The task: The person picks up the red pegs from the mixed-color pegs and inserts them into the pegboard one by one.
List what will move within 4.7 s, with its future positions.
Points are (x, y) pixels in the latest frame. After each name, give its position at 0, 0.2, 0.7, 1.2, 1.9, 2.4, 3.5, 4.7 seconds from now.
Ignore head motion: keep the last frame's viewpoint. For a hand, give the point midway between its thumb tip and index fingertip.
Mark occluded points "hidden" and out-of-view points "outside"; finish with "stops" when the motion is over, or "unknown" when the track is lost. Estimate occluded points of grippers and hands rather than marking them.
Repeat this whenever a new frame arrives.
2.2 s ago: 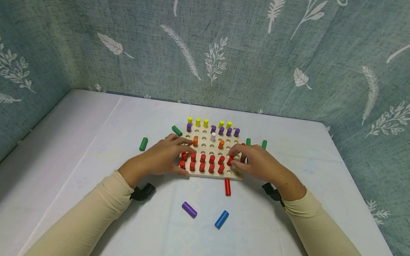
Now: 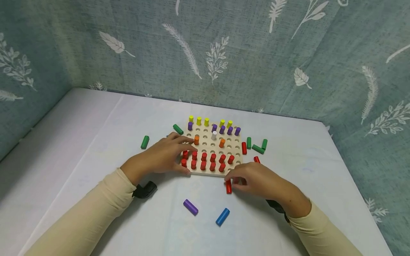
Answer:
red peg: (229, 186) (229, 187) (227, 188) (226, 188) (231, 175) (236, 166) (241, 160) (241, 160)
right hand: (223, 186) (222, 187) (220, 190) (220, 190) (226, 178) (229, 170) (235, 162) (235, 161)

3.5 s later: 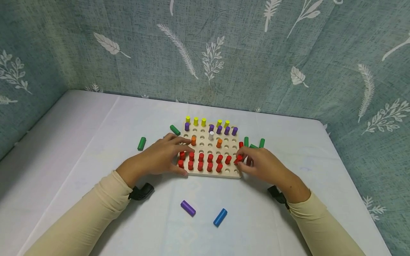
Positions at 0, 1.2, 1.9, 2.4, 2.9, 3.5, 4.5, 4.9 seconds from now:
right hand: (232, 162) (232, 162) (232, 162) (235, 152) (236, 147) (234, 147) (235, 153) (237, 152)

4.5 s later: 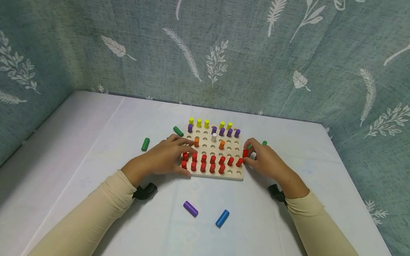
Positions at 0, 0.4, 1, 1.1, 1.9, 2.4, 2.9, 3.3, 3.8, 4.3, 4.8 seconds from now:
red peg: (245, 153) (249, 153) (247, 151) (246, 152) (237, 163) (234, 167) (233, 168) stops
right hand: (238, 154) (240, 154) (239, 149) (239, 150) (229, 164) (227, 167) (227, 168) (226, 169) (235, 161) (248, 156) (261, 153)

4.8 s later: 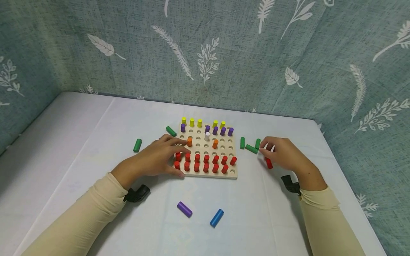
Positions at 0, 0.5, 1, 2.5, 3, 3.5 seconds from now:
red peg: (268, 162) (268, 162) (268, 164) (249, 162) (241, 166) (237, 167)
right hand: (254, 151) (260, 152) (258, 158) (239, 160) (234, 165) (231, 168)

